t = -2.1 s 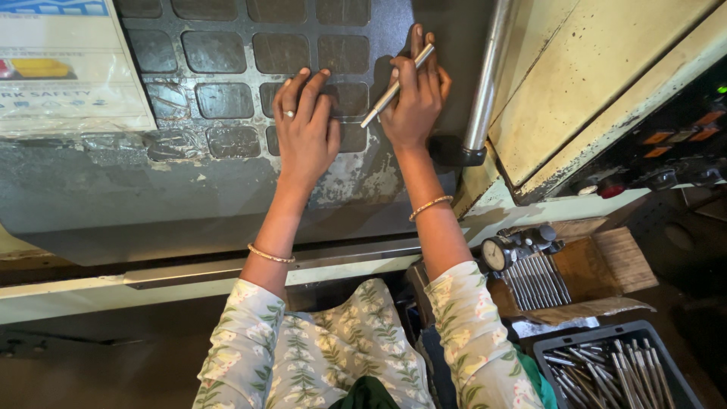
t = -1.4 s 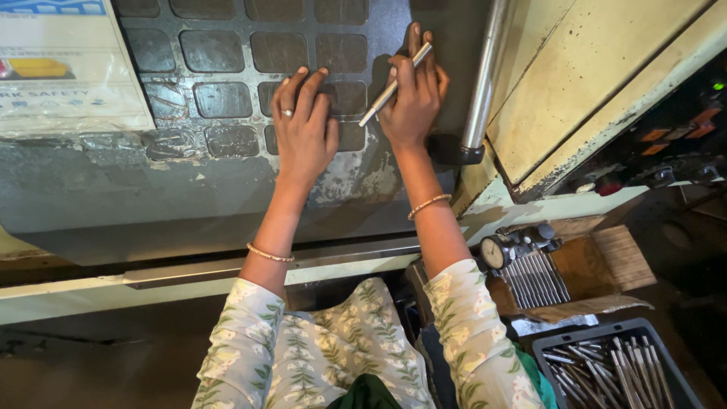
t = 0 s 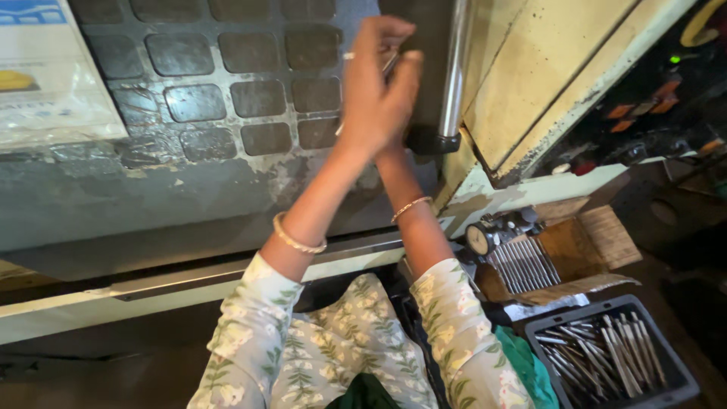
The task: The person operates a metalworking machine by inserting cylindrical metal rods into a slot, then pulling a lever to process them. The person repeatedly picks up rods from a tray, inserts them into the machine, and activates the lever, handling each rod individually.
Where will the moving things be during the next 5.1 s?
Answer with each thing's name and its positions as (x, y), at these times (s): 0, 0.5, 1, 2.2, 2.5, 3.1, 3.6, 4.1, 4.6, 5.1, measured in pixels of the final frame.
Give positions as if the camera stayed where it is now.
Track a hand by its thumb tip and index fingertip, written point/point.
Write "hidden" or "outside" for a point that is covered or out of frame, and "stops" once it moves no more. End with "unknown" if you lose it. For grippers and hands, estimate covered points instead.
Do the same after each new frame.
gray sliding machine door with steel handle: (319, 133) (321, 134) (323, 122) outside outside outside outside outside outside outside
steel rod: (387, 66) (357, 168) hidden (310, 276) (271, 229) (231, 122) (230, 115) (229, 108) (215, 105) (222, 102)
steel rod: hidden hidden hidden (198, 105) (198, 105) (198, 105) (211, 101) (245, 104) (224, 108) (244, 118)
left hand: (411, 59)/(399, 34) (482, 73)/(466, 84) (473, 68)/(462, 77) (114, 124)/(94, 118) (36, 110)/(4, 107) (55, 101)/(35, 99) (57, 96)/(33, 97) (55, 99)/(23, 92) (60, 99)/(32, 95) (54, 95)/(14, 85)
right hand: (377, 75)/(380, 59) (368, 140)/(363, 124) (400, 245)/(399, 227) (313, 282)/(292, 250) (273, 235)/(273, 183) (228, 115)/(229, 100) (217, 106)/(217, 107) (256, 90)/(254, 91) (239, 90)/(234, 94) (258, 97)/(251, 102)

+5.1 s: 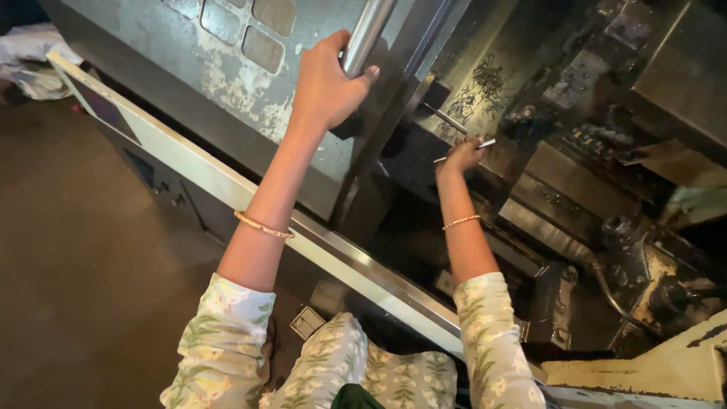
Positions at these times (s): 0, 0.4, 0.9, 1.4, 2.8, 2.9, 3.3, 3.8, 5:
gray sliding machine door with steel handle: (262, 49) (261, 54) (254, 51) (254, 52) (261, 50) (259, 49) (254, 53) (249, 56) (372, 135)
steel rod: (450, 120) (448, 119) (441, 116) (433, 116) (436, 112) (435, 114) (432, 115) (432, 115) hidden
steel rod: (465, 151) (458, 151) (446, 146) (427, 155) (424, 153) (423, 152) (439, 146) (445, 152) outside
left hand: (375, 69)/(356, 45) (374, 70)/(354, 45) (368, 70)/(351, 46) (358, 68)/(338, 48) (349, 60)/(332, 49) (350, 61)/(333, 47) (358, 66)/(345, 45) (356, 70)/(339, 48) (492, 149)/(470, 135)
right hand: (482, 135)/(473, 135) (460, 129)/(462, 130) (436, 132)/(458, 121) (421, 143)/(440, 128) (413, 142)/(450, 120) (416, 140)/(450, 124) (446, 112)/(443, 115) (446, 124)/(444, 128) outside

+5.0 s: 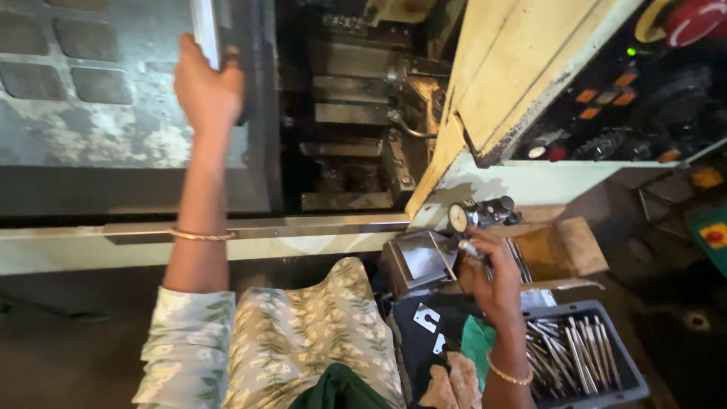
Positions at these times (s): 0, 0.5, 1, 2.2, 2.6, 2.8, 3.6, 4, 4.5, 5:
gray sliding machine door with steel handle: (101, 85) (260, 94) (262, 91) (302, 90) (307, 90) stops
steel rod: (474, 252) (519, 201) (510, 184) (457, 280) (432, 254) (424, 249) (419, 246) (421, 244) (424, 240) (425, 237)
left hand: (229, 50)/(203, 46) (409, 78)/(385, 59) (418, 68)/(405, 60) (454, 68)/(441, 52) (456, 68)/(442, 69) stops
right hand: (471, 257)/(474, 243) (517, 204)/(521, 187) (519, 192)/(516, 172) (461, 277)/(457, 272) (420, 255)/(423, 250) (416, 249)/(418, 242) (409, 253)/(413, 243) (410, 253)/(415, 243) (411, 249)/(415, 241) (413, 246)/(418, 238)

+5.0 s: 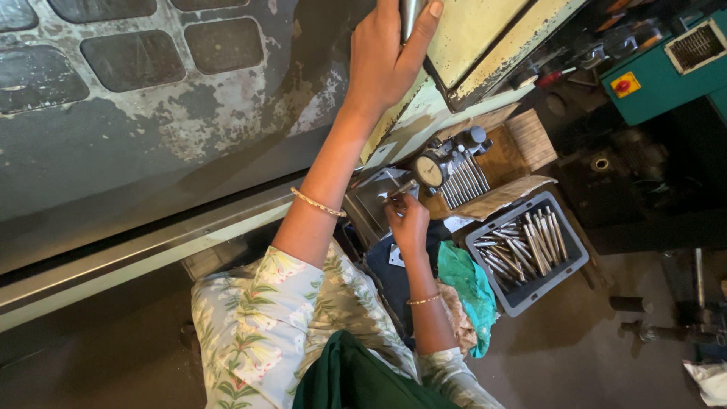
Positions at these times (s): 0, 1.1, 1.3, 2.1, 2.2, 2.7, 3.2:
steel rod: (400, 192) (437, 205) (437, 217) (457, 241) (455, 241) (452, 237) (410, 253)
flat notched metal gauge: (398, 256) (398, 256) (398, 256) (398, 256) (398, 256) (393, 267) (378, 259)
left hand: (436, 9)/outside (432, 13)/(411, 14) (420, 22)/(400, 19) (398, 263)/(400, 251) (399, 262)/(402, 248) (392, 272)/(403, 256) (374, 245)/(383, 252)
right hand: (389, 205)/(392, 195) (431, 204)/(428, 204) (434, 219)/(428, 220) (449, 246)/(453, 234) (448, 247)/(452, 235) (447, 247)/(451, 237) (413, 258)/(417, 249)

